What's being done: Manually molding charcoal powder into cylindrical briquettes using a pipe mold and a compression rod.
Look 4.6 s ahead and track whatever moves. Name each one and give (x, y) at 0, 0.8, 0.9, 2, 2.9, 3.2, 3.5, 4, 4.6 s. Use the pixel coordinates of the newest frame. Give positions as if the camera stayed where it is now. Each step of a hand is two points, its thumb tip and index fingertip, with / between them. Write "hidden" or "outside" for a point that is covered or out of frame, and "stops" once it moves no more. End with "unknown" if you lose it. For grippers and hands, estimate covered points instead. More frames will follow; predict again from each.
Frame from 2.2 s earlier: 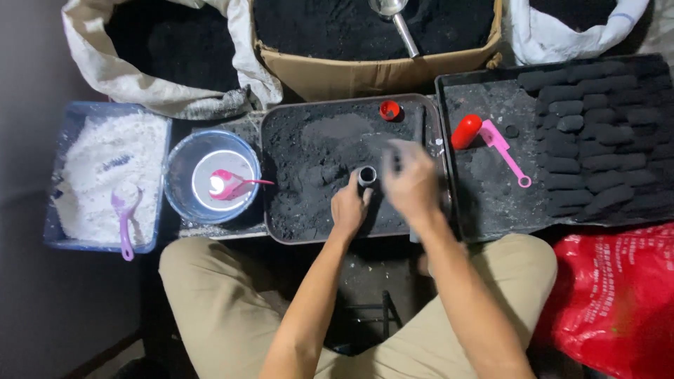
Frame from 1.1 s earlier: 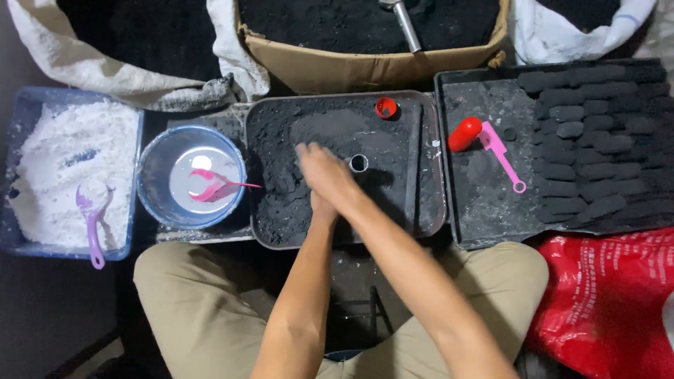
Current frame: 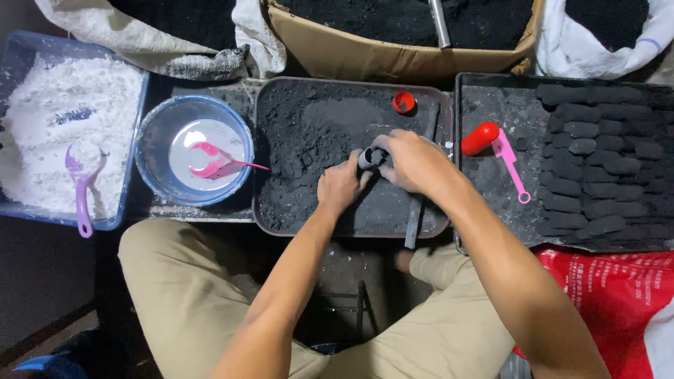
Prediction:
metal pipe mold: (370, 160) (362, 154) (363, 155) (334, 142) (363, 161) (364, 161) (363, 160) (363, 163) hidden
left hand: (367, 177)/(358, 155) (374, 172)/(358, 167) (374, 172)/(358, 176) (343, 144)/(345, 163) (365, 176)/(358, 154) (365, 177)/(357, 157) (363, 176)/(357, 155) (365, 177)/(357, 156) (363, 177)/(355, 163)
right hand: (385, 170)/(378, 147) (387, 153)/(391, 129) (387, 160)/(391, 137) (355, 182)/(361, 163) (371, 153)/(370, 135) (370, 164)/(370, 142) (372, 169)/(368, 147) (367, 168)/(369, 150) (311, 165)/(319, 135)

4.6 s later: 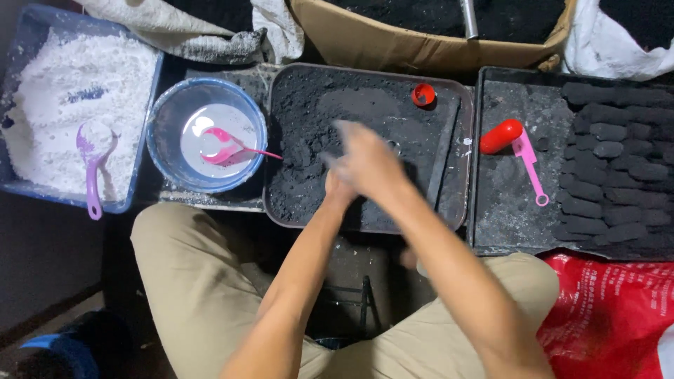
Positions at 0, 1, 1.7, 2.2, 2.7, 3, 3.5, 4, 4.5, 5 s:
left hand: (376, 173)/(369, 158) (379, 173)/(372, 149) (376, 173)/(370, 153) (376, 177)/(369, 152) (376, 173)/(369, 150) stops
right hand: (327, 159)/(336, 128) (380, 137)/(388, 115) (394, 163)/(393, 137) (398, 156)/(401, 137) (412, 151)/(409, 136) (358, 203)/(394, 156) (382, 186)/(385, 170) (397, 148)/(399, 142) (386, 159)/(387, 137) (380, 191)/(405, 157)

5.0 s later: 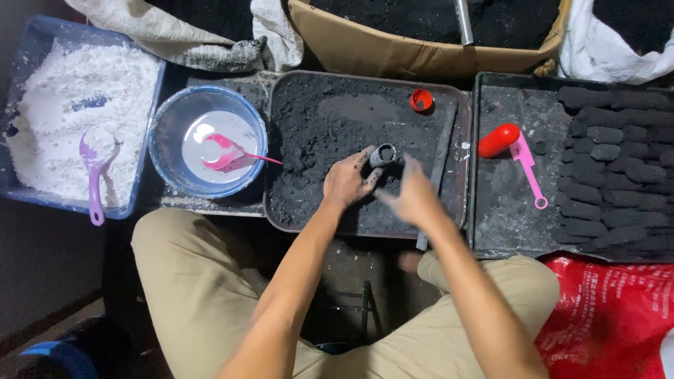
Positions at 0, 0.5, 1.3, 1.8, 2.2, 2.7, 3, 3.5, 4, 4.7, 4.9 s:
long gray compression rod: (438, 173) (438, 173) (438, 173) (438, 173) (438, 173) (438, 173) (438, 173) (430, 174) (424, 160) (492, 73) (461, 105)
right hand: (380, 194)/(404, 159) (387, 181)/(388, 175) (408, 146)/(396, 136) (391, 166)/(394, 148) (372, 178)/(384, 157) (437, 190)/(424, 178) (437, 198)/(426, 192) (429, 180)/(428, 174) (417, 166)/(417, 158) (457, 60)/(431, 99) (440, 79)/(416, 120)

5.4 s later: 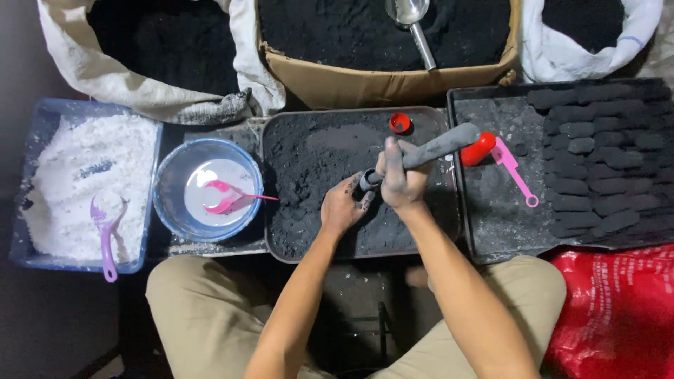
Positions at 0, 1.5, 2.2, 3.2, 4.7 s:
long gray compression rod: (415, 157) (399, 142) (413, 146) (411, 144) (412, 154)
left hand: (371, 195)/(363, 176) (377, 181)/(365, 188) (383, 181)/(369, 189) (393, 181)/(384, 185) (387, 189)/(383, 165)
right hand: (392, 134)/(387, 176) (370, 135)/(376, 170) (382, 137)/(382, 174) (381, 141)/(380, 174) (388, 139)/(382, 177)

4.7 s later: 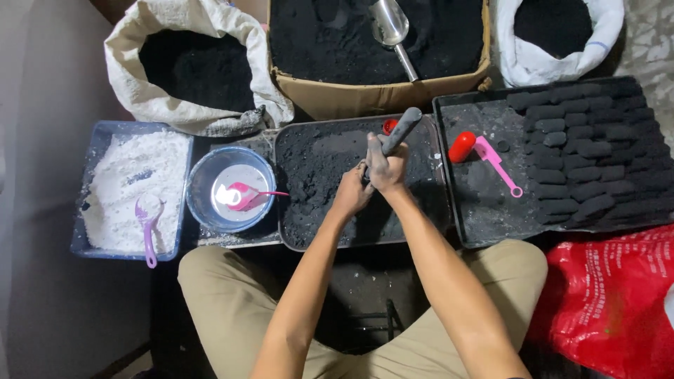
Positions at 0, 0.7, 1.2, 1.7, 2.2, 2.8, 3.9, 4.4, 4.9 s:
long gray compression rod: (389, 144) (384, 142) (386, 140) (377, 137) (377, 152) (388, 148) (376, 134) (361, 138) (386, 131)
left hand: (378, 180)/(375, 160) (376, 174)/(375, 171) (380, 176)/(370, 180) (376, 177)/(365, 184) (381, 172)/(370, 178) (380, 175)/(374, 175) (380, 176)/(367, 183) (377, 170)/(368, 177) (380, 178)/(372, 181)
right hand: (372, 135)/(369, 165) (364, 135)/(366, 164) (365, 130)/(367, 161) (358, 132)/(361, 161) (359, 146)/(364, 172) (367, 137)/(368, 165) (354, 133)/(363, 160) (342, 139)/(357, 160) (360, 128)/(370, 156)

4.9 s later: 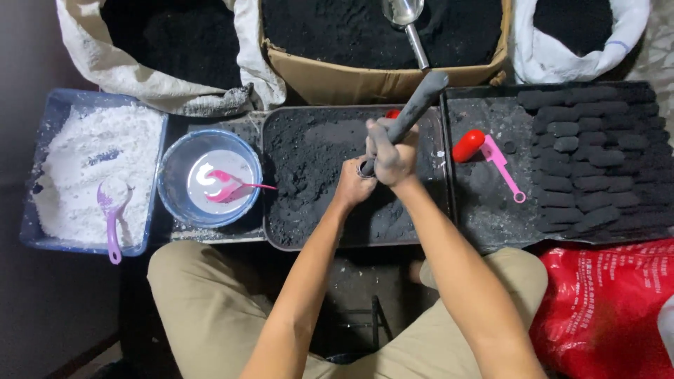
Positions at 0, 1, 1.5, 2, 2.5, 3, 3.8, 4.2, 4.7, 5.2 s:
long gray compression rod: (397, 128) (403, 140) (396, 131) (397, 130) (399, 126) (383, 132) (376, 144) (380, 132) (399, 129) (399, 143)
right hand: (367, 123)/(376, 157) (377, 126)/(377, 162) (367, 128)/(379, 155) (371, 121)/(373, 154) (375, 108)/(376, 147) (359, 127)/(364, 160) (354, 140)/(363, 165) (358, 129)/(363, 158) (369, 126)/(378, 154) (374, 135)/(375, 165)

